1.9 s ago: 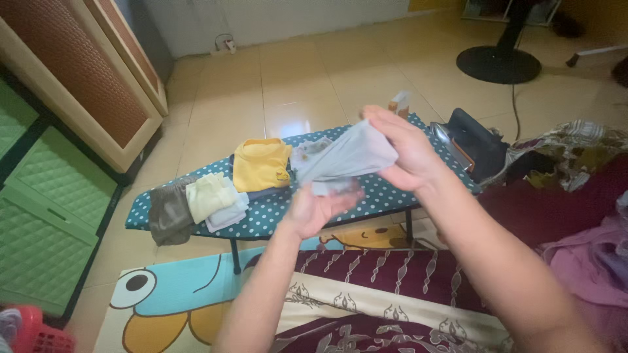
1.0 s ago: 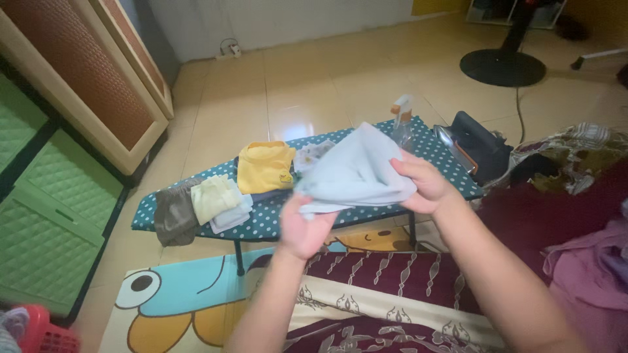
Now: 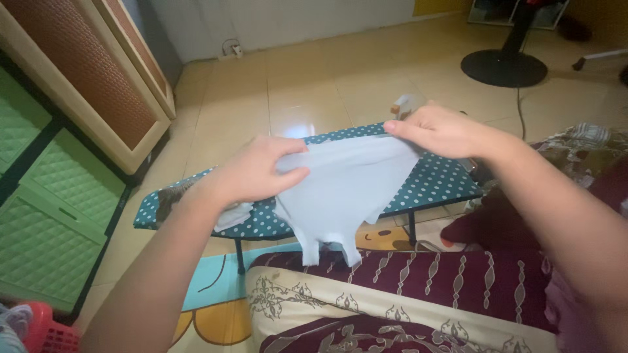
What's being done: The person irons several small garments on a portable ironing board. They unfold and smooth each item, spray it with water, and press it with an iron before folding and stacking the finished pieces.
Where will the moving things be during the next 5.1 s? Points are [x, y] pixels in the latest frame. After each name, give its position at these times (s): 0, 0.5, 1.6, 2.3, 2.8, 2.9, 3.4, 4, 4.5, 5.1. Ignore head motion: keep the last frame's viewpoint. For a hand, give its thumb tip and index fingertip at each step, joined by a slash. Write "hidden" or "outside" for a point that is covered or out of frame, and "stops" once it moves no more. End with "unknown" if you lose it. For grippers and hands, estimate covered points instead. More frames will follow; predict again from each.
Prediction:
light blue tank top: [339, 188] [360, 174] [334, 157] [334, 151] [336, 169] [329, 168] [333, 133] [350, 199] [341, 173] [339, 173]
left hand: [306, 172]/[304, 159] [319, 132]/[320, 111] [284, 144]/[291, 139] [283, 122]/[289, 107] [270, 145]/[280, 139] [257, 138]/[266, 129] [259, 107]/[268, 98] [298, 210]/[306, 199] [318, 203]/[315, 192] [294, 142]/[296, 138]
right hand: [389, 126]/[423, 149] [394, 154]/[364, 132] [382, 143]/[376, 141] [394, 120]/[385, 116] [411, 131]/[410, 135] [408, 131]/[409, 141] [393, 95]/[401, 90] [403, 199]/[402, 195] [373, 191]/[371, 181] [379, 147]/[374, 146]

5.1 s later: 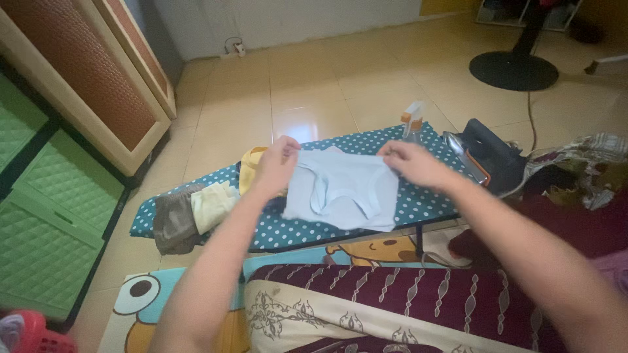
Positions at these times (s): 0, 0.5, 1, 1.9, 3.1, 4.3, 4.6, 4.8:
light blue tank top: [343, 188] [337, 211] [336, 211] [345, 203] [317, 200] [205, 197] [211, 217] [223, 223]
folded cream and lavender clothes stack: [214, 205] [214, 205] [214, 205] [214, 205] [214, 205] [188, 215] [199, 236] [214, 243]
left hand: [295, 155]/[297, 150] [322, 227]/[323, 214] [306, 208]/[305, 208] [318, 176]/[317, 172] [318, 205]/[306, 192] [204, 241]/[198, 231] [195, 250]/[200, 236] [213, 248]/[214, 235]
right hand: [387, 161]/[381, 159] [341, 213]/[340, 189] [339, 219]/[341, 192] [376, 189]/[375, 186] [337, 219]/[317, 197] [213, 219]/[201, 201] [228, 238]/[214, 220] [243, 247]/[224, 223]

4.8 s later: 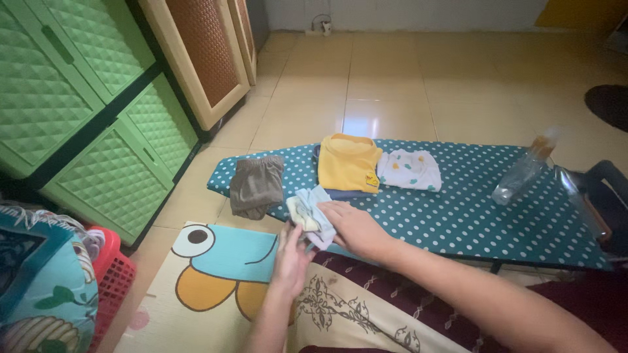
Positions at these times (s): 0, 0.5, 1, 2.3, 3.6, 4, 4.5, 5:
light blue tank top: [313, 203] [386, 160] [436, 175] [246, 183] [256, 222] [260, 220] [258, 227] [258, 227]
folded cream and lavender clothes stack: [308, 222] [384, 186] [444, 144] [254, 215] [255, 248] [262, 238] [250, 242] [250, 242]
folded brown shorts: [256, 185] [256, 185] [256, 185] [234, 205] [246, 256] [253, 250] [251, 253] [249, 255]
folded yellow and navy clothes stack: [348, 164] [348, 164] [348, 164] [348, 164] [348, 164] [348, 164] [342, 152] [312, 190]
left hand: [298, 224]/[297, 211] [370, 187]/[358, 167] [309, 166]/[292, 151] [247, 196]/[253, 185] [246, 223]/[252, 222] [250, 216]/[242, 212] [247, 198]/[242, 188] [302, 193]/[303, 183]
right hand: [329, 233]/[317, 204] [391, 200]/[397, 163] [445, 156]/[448, 140] [270, 218]/[248, 198] [247, 206]/[236, 187] [267, 197]/[257, 178] [336, 175]/[327, 155] [344, 192]/[332, 172]

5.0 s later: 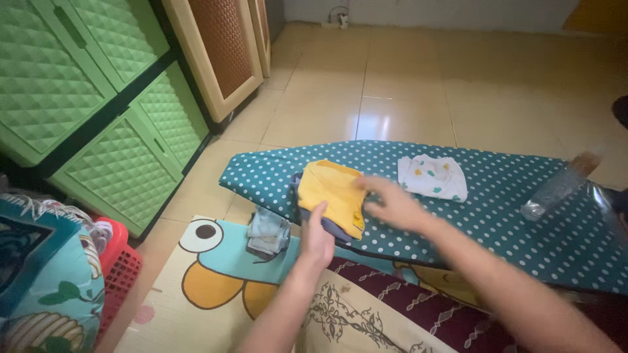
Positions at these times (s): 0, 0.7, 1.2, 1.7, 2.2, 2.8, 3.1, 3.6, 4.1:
folded yellow and navy clothes stack: [332, 198] [282, 186] [168, 252] [218, 242] [246, 249] stops
folded white patterned garment: [432, 177] [298, 198] [179, 225] [221, 223] [231, 230] stops
left hand: [323, 204]/[323, 191] [283, 218]/[294, 203] [164, 236]/[166, 225] [209, 232]/[210, 226] [186, 224]/[164, 221] [512, 224]/[518, 216] outside outside outside
right hand: [368, 206]/[357, 183] [290, 233]/[283, 213] [268, 204]/[259, 198] [288, 193]/[281, 188] [332, 194]/[324, 185] [526, 266]/[521, 242] outside outside outside

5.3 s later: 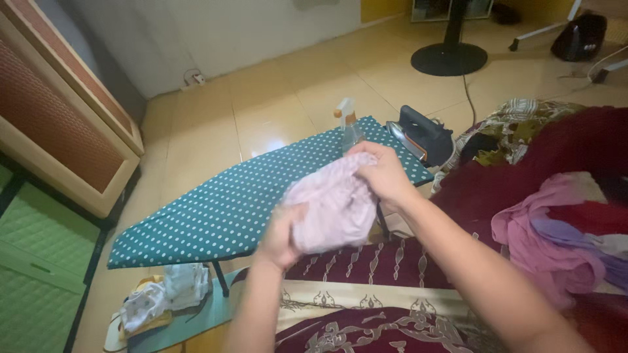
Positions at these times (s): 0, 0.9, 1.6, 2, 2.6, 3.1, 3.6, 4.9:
pink checkered pants: [332, 206] [300, 208] [273, 172] [274, 218] [295, 189] [294, 187] [296, 194] [299, 203]
left hand: [305, 209]/[322, 195] [275, 184]/[292, 178] [180, 200]/[194, 195] [270, 196]/[266, 177] [278, 176]/[257, 158] [282, 174]/[266, 154] [287, 184]/[276, 165] [279, 196]/[288, 177]
right hand: [354, 171]/[346, 160] [313, 200]/[308, 191] [393, 54]/[390, 57] [271, 194]/[258, 148] [292, 146]/[278, 119] [291, 153]/[286, 126] [295, 164]/[283, 134] [299, 176]/[282, 163]

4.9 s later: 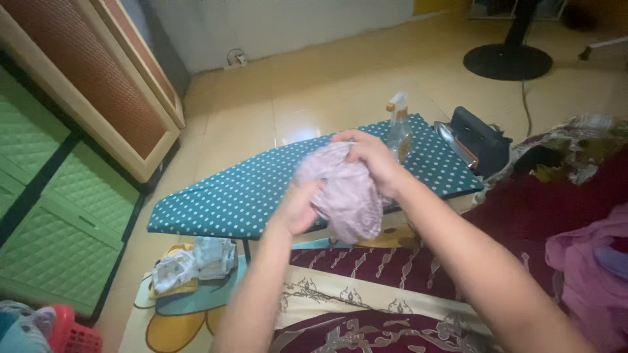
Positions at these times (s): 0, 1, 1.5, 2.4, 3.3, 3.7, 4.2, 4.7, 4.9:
pink checkered pants: [343, 191] [326, 190] [283, 169] [304, 173] [308, 81] [265, 182] [270, 178] [261, 179] [264, 182]
left hand: [324, 181]/[335, 163] [317, 174]/[330, 166] [229, 163]/[241, 156] [281, 152]/[275, 146] [197, 41]/[210, 46] [199, 180]/[197, 181] [266, 196]/[253, 181] [254, 203]/[243, 187] [254, 204]/[242, 187]
right hand: [348, 164]/[331, 148] [347, 161]/[350, 165] [394, 105]/[396, 99] [316, 120]/[316, 119] [345, 47]/[343, 31] [320, 210]/[310, 197] [358, 162]/[360, 164] [378, 151]/[386, 145] [388, 168]/[381, 155]

